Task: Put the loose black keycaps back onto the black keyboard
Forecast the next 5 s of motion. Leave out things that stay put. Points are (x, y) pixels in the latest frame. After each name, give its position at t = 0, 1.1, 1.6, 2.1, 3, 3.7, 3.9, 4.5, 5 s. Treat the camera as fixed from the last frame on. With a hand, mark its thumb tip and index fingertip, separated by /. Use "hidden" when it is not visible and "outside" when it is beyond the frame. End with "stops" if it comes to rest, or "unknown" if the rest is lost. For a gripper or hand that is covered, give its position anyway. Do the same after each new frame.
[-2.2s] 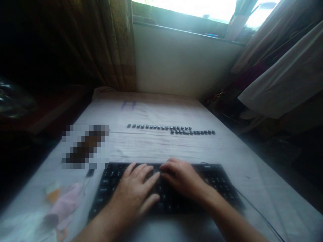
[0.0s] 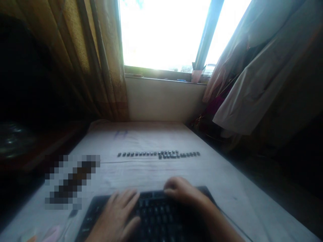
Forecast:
small black keycap: (160, 157) (158, 161) (156, 165) (152, 184) (146, 199) stops
left hand: (136, 216)/(142, 194) (131, 207)/(134, 194) (131, 208)/(134, 194) (133, 212)/(137, 195) (140, 224)/(146, 204) (139, 224)/(146, 204) (140, 224)/(146, 204) (141, 221)/(146, 204) (143, 220)/(146, 203)
right hand: (167, 192)/(164, 194) (160, 161)/(159, 161) (157, 166)/(155, 166) (154, 187)/(151, 185) (150, 203)/(144, 200) (151, 203)/(148, 203) (150, 203)/(147, 203) (150, 204)/(146, 205) (150, 201)/(147, 205)

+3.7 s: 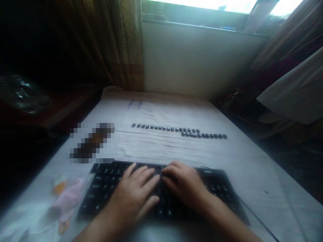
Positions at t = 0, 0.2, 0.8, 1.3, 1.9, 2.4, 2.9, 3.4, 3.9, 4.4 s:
small black keycap: (183, 134) (183, 134) (183, 134) (183, 134) (183, 134) (183, 134) (184, 132) (180, 138) (168, 173) (169, 172)
left hand: (153, 193)/(160, 176) (154, 193)/(161, 177) (155, 191)/(161, 177) (158, 192)/(161, 176) (150, 187)/(155, 171) (147, 181)/(152, 164) (146, 181)/(152, 164) (148, 181)/(151, 164) (154, 191)/(161, 175) (158, 192)/(166, 176)
right hand: (165, 176)/(162, 175) (165, 176)/(161, 175) (164, 177)/(160, 176) (165, 175)/(161, 177) (187, 161)/(186, 169) (189, 140)/(185, 141) (185, 133)/(182, 133) (182, 141)/(179, 140) (170, 175)/(167, 178) (170, 172)/(168, 177)

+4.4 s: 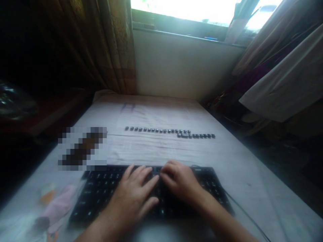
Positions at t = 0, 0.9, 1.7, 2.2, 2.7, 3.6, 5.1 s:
smartphone: (83, 149) (83, 149) (83, 149) (83, 149) (85, 146) (78, 138) (87, 137)
left hand: (151, 194)/(159, 177) (158, 194)/(159, 177) (152, 191)/(157, 176) (94, 150)/(88, 146) (96, 148)/(90, 141) (72, 130)/(88, 135) (102, 143)/(101, 138)

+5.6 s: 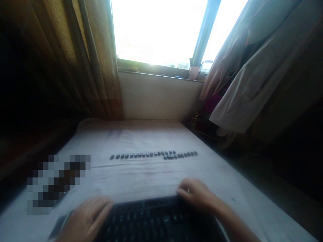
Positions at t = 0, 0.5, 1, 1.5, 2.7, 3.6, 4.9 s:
small black keycap: (165, 157) (166, 157) (163, 167) (156, 208) (154, 212) stops
left hand: (111, 205)/(112, 208) (108, 210)/(109, 209) (112, 207)/(110, 212) outside/(148, 226) outside/(156, 232) outside/(156, 231) outside/(157, 232)
right hand: (178, 189)/(178, 196) (167, 157)/(165, 157) (165, 169)/(163, 168) (160, 214)/(157, 211) (157, 213)/(156, 219) (159, 212)/(153, 213) (158, 216)/(153, 214)

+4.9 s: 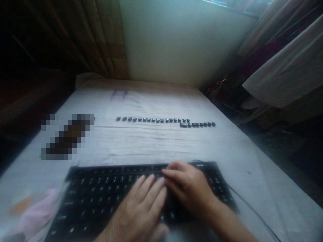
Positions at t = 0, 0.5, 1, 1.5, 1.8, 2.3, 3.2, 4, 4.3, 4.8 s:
small black keycap: (163, 173) (166, 172) (166, 172) (165, 173) (165, 171) (165, 164) hidden hidden hidden hidden
left hand: (168, 223)/(167, 190) (167, 221)/(166, 191) (167, 224)/(167, 192) (169, 224)/(168, 191) (169, 222)/(167, 190) (160, 203)/(167, 181) (147, 158)/(144, 165) (155, 165)/(159, 163) (155, 167)/(162, 161) (160, 196)/(163, 156)
right hand: (167, 177)/(162, 175) (169, 170)/(169, 175) (168, 172)/(169, 177) (167, 172)/(169, 177) (168, 171)/(169, 175) (166, 164)/(165, 166) (187, 124)/(184, 122) (186, 127)/(184, 126) (184, 125)/(183, 127) (183, 127)/(183, 128)

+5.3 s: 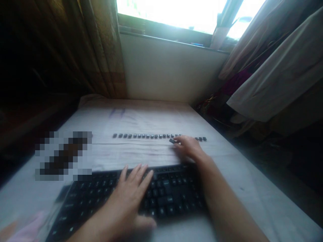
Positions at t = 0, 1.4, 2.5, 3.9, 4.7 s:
wide black keycap: (173, 141) (166, 175) (165, 177) (165, 180) (165, 180)
left hand: (149, 221)/(154, 174) (155, 234)/(161, 182) (160, 226)/(161, 182) (157, 225)/(160, 181) (154, 212)/(155, 175)
right hand: (175, 144)/(173, 142) (168, 179)/(163, 178) (167, 178)/(163, 180) (189, 152)/(189, 158) (180, 159)/(179, 165)

